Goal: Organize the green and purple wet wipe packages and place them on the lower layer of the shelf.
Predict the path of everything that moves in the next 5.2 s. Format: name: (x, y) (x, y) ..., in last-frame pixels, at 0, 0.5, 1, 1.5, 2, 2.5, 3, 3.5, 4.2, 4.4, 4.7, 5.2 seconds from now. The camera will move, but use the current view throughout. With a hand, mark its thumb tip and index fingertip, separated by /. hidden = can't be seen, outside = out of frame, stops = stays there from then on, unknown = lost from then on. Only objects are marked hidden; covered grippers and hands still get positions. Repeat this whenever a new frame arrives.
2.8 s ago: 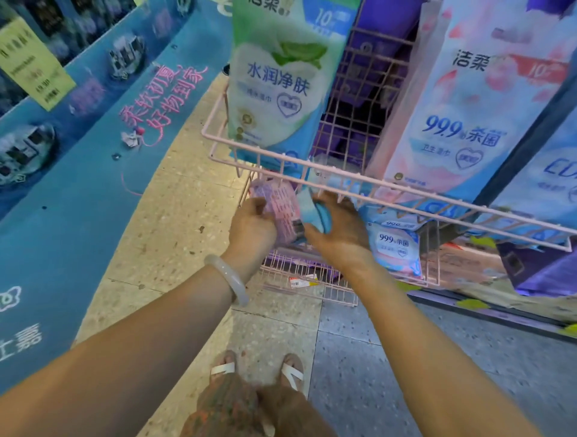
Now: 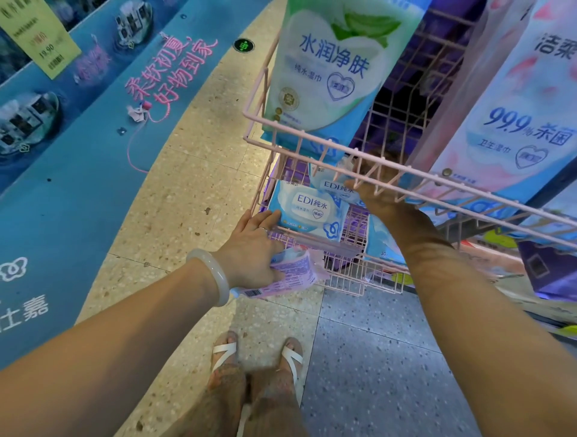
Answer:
pink wet wipe packet: (287, 273) (285, 274) (284, 277) (287, 277) (296, 278) (297, 278) (340, 273) (449, 320) outside outside (545, 103) (515, 79)
blue EDI flat wipe pack: (308, 210) (321, 211) (327, 212) (332, 220) stops
stack of pink wet wipe packets: (518, 117) (518, 117) (518, 117) (518, 117) (518, 117) (518, 117) (518, 117) (518, 117) (518, 117) (518, 117) (524, 63) (545, 48)
left hand: (285, 270)/(284, 250) (285, 272)/(284, 254) (283, 276)/(286, 253) (285, 278)/(283, 258) (295, 278)/(297, 252) (295, 279)/(294, 255) (341, 255)/(352, 256) (465, 239)/(516, 313) outside unknown

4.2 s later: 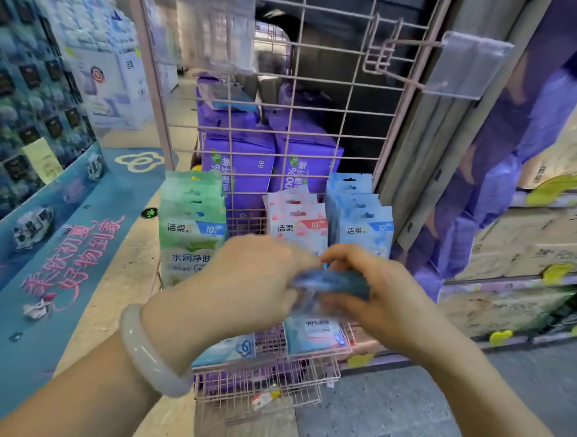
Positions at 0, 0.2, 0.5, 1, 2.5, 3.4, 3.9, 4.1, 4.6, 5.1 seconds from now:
pink wet wipe packet: (326, 286) (353, 201) (300, 242) (288, 232) (291, 230) (279, 244) (285, 244) stops
stack of pink wet wipe packets: (298, 223) (298, 223) (288, 227) (296, 216) (286, 203) (277, 218) (279, 208) stops
left hand: (312, 272)/(334, 251) (284, 213)/(251, 164) (308, 256)/(295, 234) (299, 251)/(291, 222) (301, 257)/(286, 213) (284, 251)/(277, 219) (297, 254)/(253, 197) (197, 245)/(159, 205) (183, 217)/(184, 205) (216, 239)/(195, 198)
right hand: (315, 297)/(309, 267) (359, 229)/(361, 215) (312, 257)/(319, 248) (292, 258)/(296, 217) (271, 259)/(307, 199) (265, 262)/(278, 219) (275, 260)/(316, 196) (233, 261)/(241, 218) (195, 201)/(205, 195) (246, 225)/(234, 214)

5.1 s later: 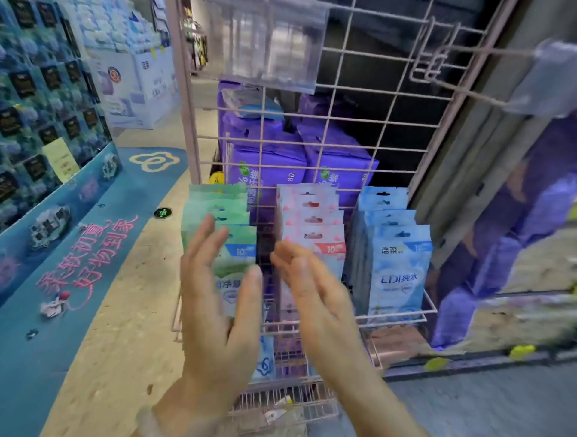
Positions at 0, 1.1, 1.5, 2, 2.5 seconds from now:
pink wet wipe packet: (323, 257) (323, 257) (323, 257) (306, 259) (309, 254)
left hand: (256, 269)/(233, 222) (422, 263)/(362, 219) (357, 280)/(279, 248) (330, 264)/(313, 240) (328, 273)/(306, 243)
right hand: (292, 257)/(270, 237) (432, 209)/(400, 219) (403, 262)/(342, 236) (335, 233)/(308, 224) (334, 240)/(316, 225)

